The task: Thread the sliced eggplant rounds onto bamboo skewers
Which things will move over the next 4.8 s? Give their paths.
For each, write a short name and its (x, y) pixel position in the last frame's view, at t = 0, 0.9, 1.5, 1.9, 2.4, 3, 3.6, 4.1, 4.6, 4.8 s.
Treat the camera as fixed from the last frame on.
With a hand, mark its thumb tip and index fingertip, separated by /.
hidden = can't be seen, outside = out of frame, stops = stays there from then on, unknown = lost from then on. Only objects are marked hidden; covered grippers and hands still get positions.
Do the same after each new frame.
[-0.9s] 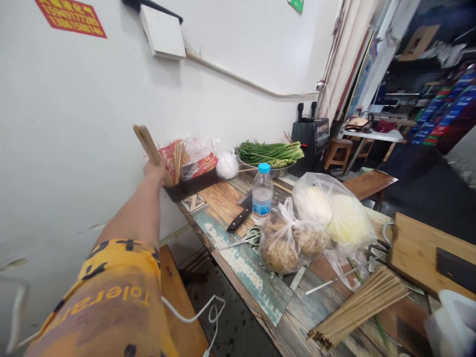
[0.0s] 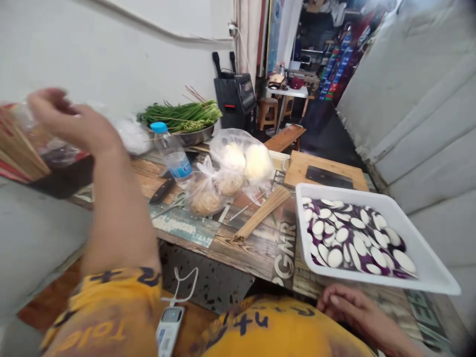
bundle of bamboo skewers: (261, 214) (269, 209) (267, 208) (283, 211) outside (466, 310) (399, 264) stops
white tray of eggplant slices: (358, 238) (358, 238) (358, 238) (358, 238) (358, 238) (355, 239) (312, 229) (308, 227) stops
left hand: (70, 119)/(64, 98) (264, 222)/(262, 210) (263, 226)/(257, 218) (287, 227)/(282, 229) (437, 320)/(447, 297) (333, 278)/(343, 274) (281, 261)/(284, 254) (327, 139)/(319, 139) (332, 219)/(336, 205) (328, 223)/(335, 212)
right hand: (330, 297)/(324, 308) (389, 352)/(369, 354) (391, 349)/(370, 349) (396, 334)/(364, 318) (453, 283)/(421, 276) (424, 272)/(423, 274) (377, 254)/(374, 253) (382, 246)/(384, 251) (382, 237)/(380, 241) (386, 230)/(383, 237)

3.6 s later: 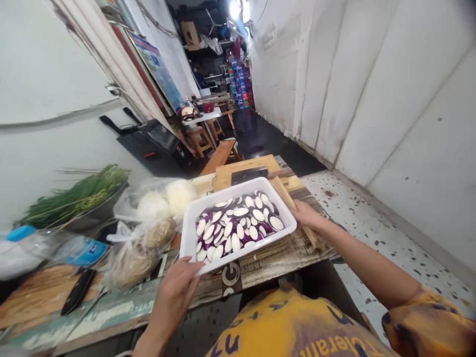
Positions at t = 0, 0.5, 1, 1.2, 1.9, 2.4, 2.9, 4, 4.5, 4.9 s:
single bamboo skewer: hidden hidden hidden (287, 193) (253, 195) (248, 205) (245, 208) stops
eggplant slice: hidden hidden hidden hidden (244, 201) (218, 192) (219, 190) (219, 186) (221, 186) (223, 185)
left hand: (201, 273)/(206, 265) (171, 165)/(176, 165) (251, 207)/(252, 194) (249, 212)/(253, 200) (239, 205)/(243, 202) (218, 195)/(217, 193) (216, 193)/(217, 191) (215, 188)/(217, 186) (218, 189)/(219, 186) (220, 189)/(222, 185)
right hand: (288, 212)/(288, 212) (291, 204)/(297, 206) (288, 198)/(292, 201) (286, 192)/(289, 197) (248, 194)/(245, 190) (246, 204)/(241, 205) (243, 207)/(237, 209) stops

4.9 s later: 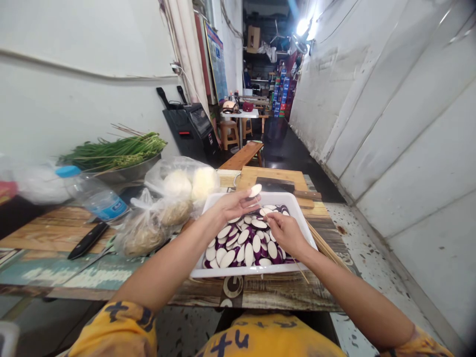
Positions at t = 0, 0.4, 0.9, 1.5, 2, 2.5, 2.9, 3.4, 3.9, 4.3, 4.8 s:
single bamboo skewer: (271, 223) (271, 222) (275, 218) (285, 209) (285, 225) (281, 230) stops
eggplant slice: (255, 190) (257, 190) (261, 191) (283, 195) (278, 209) (278, 221) stops
left hand: (251, 193)/(255, 190) (253, 193)/(257, 191) (257, 192)/(260, 190) (263, 221)/(259, 218) (255, 206)/(250, 198) (252, 196)/(252, 191) (246, 192)/(251, 193) (247, 191)/(252, 192) stops
right hand: (270, 219)/(263, 221) (270, 218)/(263, 220) (271, 213)/(267, 216) (282, 204)/(277, 208) (280, 220)/(275, 223) (280, 231)/(276, 234) stops

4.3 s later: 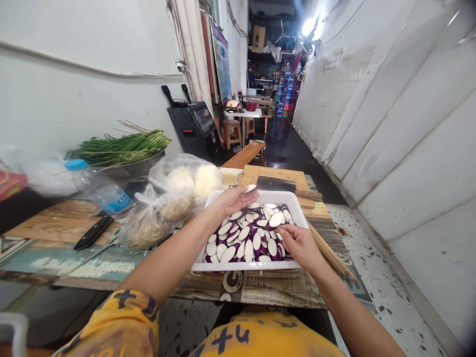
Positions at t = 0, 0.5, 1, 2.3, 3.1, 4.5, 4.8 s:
eggplant slice: (251, 188) (251, 188) (255, 189) (274, 209) (273, 210) (265, 216) (265, 216)
eggplant slice: hidden hidden hidden hidden (257, 200) (256, 188) (256, 187)
left hand: (248, 188)/(254, 188) (250, 189)/(254, 188) (254, 191)/(258, 187) (261, 199)/(264, 203) (258, 197)/(256, 196) (250, 191)/(251, 189) (250, 190)/(252, 189)

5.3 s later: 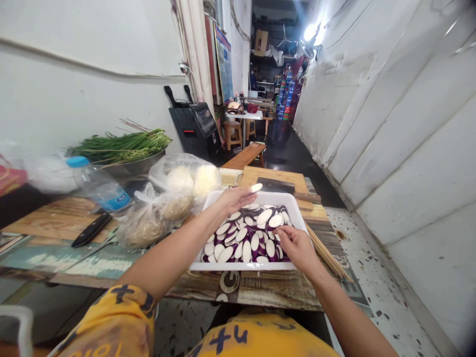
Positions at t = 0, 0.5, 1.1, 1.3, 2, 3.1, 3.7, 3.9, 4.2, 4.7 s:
single bamboo skewer: (277, 229) (278, 228) (279, 228) (279, 228) (280, 227) (290, 223) (287, 224) stops
eggplant slice: (276, 221) (277, 220) (277, 220) (277, 220) (278, 219) (290, 214) (285, 216) stops
eggplant slice: (264, 216) (266, 215) (266, 215) (266, 215) (268, 213) (283, 204) (276, 208) stops
eggplant slice: (256, 187) (258, 188) (261, 190) (263, 192) (269, 199) (287, 195) (280, 197) stops
left hand: (252, 191)/(252, 189) (254, 192)/(254, 191) (257, 195)/(257, 195) (257, 196)/(258, 195) (266, 196)/(269, 202) (268, 216)/(271, 214) (267, 200)/(265, 198) (267, 204)/(263, 202) (268, 207)/(267, 205) (263, 199)/(263, 198)
right hand: (277, 230)/(273, 237) (278, 230)/(274, 237) (279, 230)/(274, 235) (279, 230)/(274, 234) (280, 229)/(274, 231) (290, 222)/(284, 224) (285, 224)/(280, 226) stops

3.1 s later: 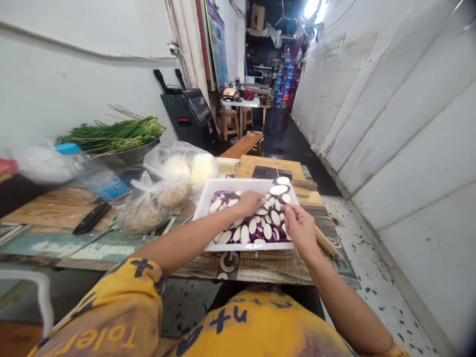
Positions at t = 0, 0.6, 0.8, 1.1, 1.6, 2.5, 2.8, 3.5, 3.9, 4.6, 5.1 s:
single bamboo skewer: (286, 207) (283, 208) (282, 209) (282, 208) (282, 209) (274, 214) stops
eggplant slice: (286, 198) (281, 201) (280, 200) (281, 200) (280, 201) (272, 206) stops
eggplant slice: (279, 189) (273, 193) (272, 194) (271, 193) (271, 194) (261, 201) stops
eggplant slice: (283, 180) (276, 183) (275, 184) (274, 184) (274, 183) (263, 189) stops
eggplant slice: hidden (259, 183) (257, 185) (257, 189) (255, 183) (250, 177) (249, 176) (249, 175) (250, 175) (250, 177) (254, 182)
left hand: (265, 202)/(268, 201) (264, 185)/(262, 184) (264, 190)/(260, 188) (264, 193)/(264, 191) (260, 186)/(260, 185) (249, 177)/(250, 175) (249, 176)/(249, 175) (249, 176)/(249, 175) (249, 177)/(249, 175) (252, 174)/(252, 174) (257, 180)/(259, 179)
right hand: (286, 206)/(280, 209) (281, 208)/(277, 211) (281, 209)/(276, 212) (281, 210)/(275, 212) (281, 210)/(275, 212) (274, 214)/(270, 220) stops

